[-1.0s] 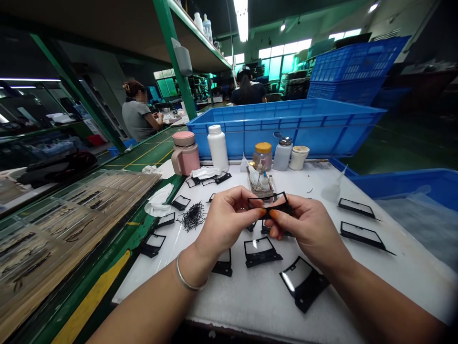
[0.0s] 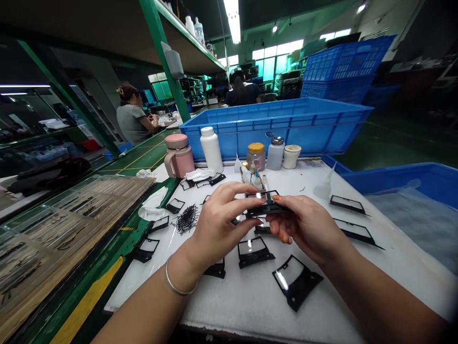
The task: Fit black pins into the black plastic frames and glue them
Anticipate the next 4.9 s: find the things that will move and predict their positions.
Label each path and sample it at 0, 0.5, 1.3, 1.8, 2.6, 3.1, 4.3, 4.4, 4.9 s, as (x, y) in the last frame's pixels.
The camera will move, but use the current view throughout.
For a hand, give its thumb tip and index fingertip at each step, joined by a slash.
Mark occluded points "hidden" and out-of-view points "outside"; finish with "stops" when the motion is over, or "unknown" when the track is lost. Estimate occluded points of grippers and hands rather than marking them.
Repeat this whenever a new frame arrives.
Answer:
black plastic frame with clear window: (262, 205) (252, 197) (255, 202) (255, 204) (256, 200) (256, 204) (253, 215) (253, 215) (255, 210)
left hand: (261, 220)/(270, 203) (251, 203)/(254, 204) (252, 205)/(251, 211) (256, 207)/(252, 212) (247, 209)/(257, 205) (255, 209)/(252, 186) (256, 221)/(246, 214) (256, 222)/(245, 214) (257, 220)/(255, 209)
right hand: (272, 194)/(268, 219) (266, 200)/(260, 195) (261, 201)/(250, 199) (260, 202)/(249, 201) (269, 199)/(256, 189) (261, 206)/(254, 197) (264, 219)/(254, 223) (263, 219)/(253, 223) (261, 215)/(250, 206)

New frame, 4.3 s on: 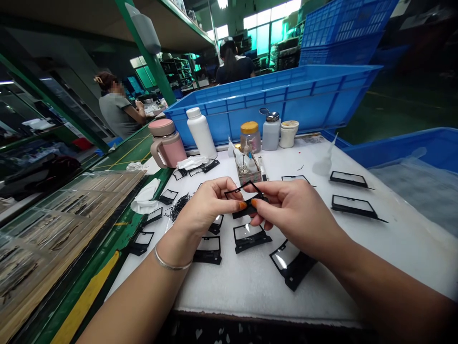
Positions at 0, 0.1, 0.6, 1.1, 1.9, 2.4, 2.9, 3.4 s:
black plastic frame with clear window: (245, 199) (244, 199) (247, 194) (245, 195) (242, 185) (246, 173) stops
left hand: (248, 205)/(237, 198) (248, 206)/(236, 199) (249, 204)/(247, 193) (242, 194)/(248, 189) (228, 187)/(238, 172) (218, 172)/(234, 175) (234, 181)/(227, 201) (231, 179)/(231, 195)
right hand: (256, 203)/(246, 207) (255, 202)/(245, 208) (253, 198)/(241, 189) (251, 188)/(245, 195) (256, 190)/(248, 177) (256, 179)/(258, 192) (256, 181)/(258, 195) (257, 181)/(261, 198)

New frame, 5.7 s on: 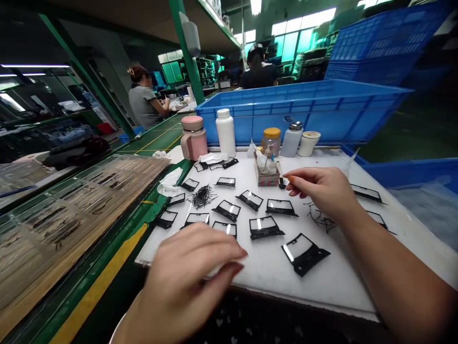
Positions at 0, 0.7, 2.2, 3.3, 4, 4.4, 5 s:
black plastic frame with clear window: (225, 230) (266, 208) (294, 168) (268, 194) (265, 194) (266, 193) (267, 184)
left hand: (229, 272)/(243, 260) (254, 227)/(267, 227) (292, 202)/(303, 203) (265, 195)/(270, 190) (264, 193)/(270, 185) (265, 192)/(271, 186) (267, 185)/(264, 180)
right hand: (291, 179)/(284, 180) (294, 179)/(283, 196) (301, 168)/(298, 169) (270, 192)/(267, 199) (270, 195)/(263, 199) (270, 198)/(261, 196) (273, 192)/(266, 187)

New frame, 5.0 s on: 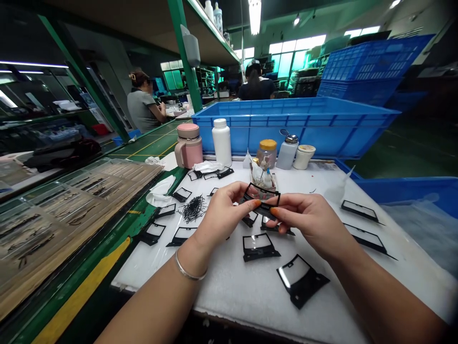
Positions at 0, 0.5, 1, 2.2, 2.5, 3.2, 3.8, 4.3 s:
black plastic frame with clear window: (261, 199) (260, 200) (260, 200) (263, 200) (267, 199) (268, 201) (267, 201) (271, 198)
left hand: (262, 201)/(258, 195) (263, 201)/(256, 199) (264, 203)/(257, 199) (260, 197)/(258, 195) (210, 168)/(208, 164) (206, 212)/(209, 212) (202, 200)/(208, 198) (259, 196)/(264, 196)
right hand: (268, 209)/(261, 203) (272, 207)/(262, 203) (272, 207)/(261, 200) (271, 203)/(264, 199) (277, 203)/(273, 200) (278, 208)/(275, 199) (275, 204)/(273, 202) (278, 198)/(274, 203)

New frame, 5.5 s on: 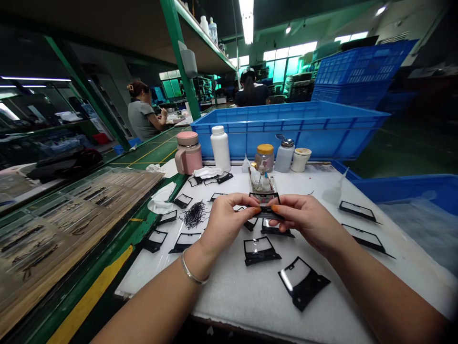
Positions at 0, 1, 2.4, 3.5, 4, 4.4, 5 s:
black plastic frame with clear window: (265, 204) (270, 208) (271, 205) (264, 212) (263, 213) stops
left hand: (260, 207)/(261, 209) (262, 211)/(263, 209) (260, 206)/(255, 205) (268, 213)/(261, 197) (268, 216)/(263, 201) stops
right hand: (270, 205)/(264, 209) (262, 212)/(261, 211) (266, 213)/(264, 211) (269, 206)/(260, 214) (268, 207)/(262, 219) (268, 211)/(263, 223) (267, 213)/(258, 219)

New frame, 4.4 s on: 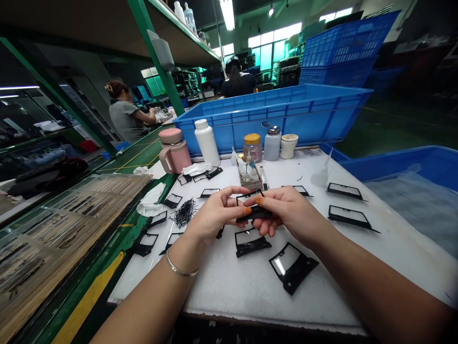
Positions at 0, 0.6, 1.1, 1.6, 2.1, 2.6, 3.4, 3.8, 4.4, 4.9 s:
black plastic frame with clear window: (252, 205) (251, 206) (254, 199) (254, 197) (255, 194) (209, 247) (215, 258) stops
black plastic frame with clear window: (145, 245) (145, 245) (145, 245) (145, 245) (145, 245) (145, 245) (144, 245) (148, 242) (225, 208) (291, 153)
left hand: (253, 210)/(250, 193) (252, 210)/(250, 194) (243, 197)/(245, 187) (237, 196)/(241, 183) (235, 199)/(238, 186) (188, 251)/(186, 239) (123, 253)/(134, 240) (128, 256)/(143, 249) (206, 217)/(213, 220) (277, 211)/(280, 213)
right hand: (252, 201)/(249, 214) (252, 204)/(243, 211) (255, 193)/(245, 202) (256, 191)/(248, 197) (259, 189)/(250, 194) (261, 189)/(256, 189) (266, 191)/(262, 187) (265, 190)/(261, 188) (258, 196)/(252, 203) (300, 159)/(296, 162)

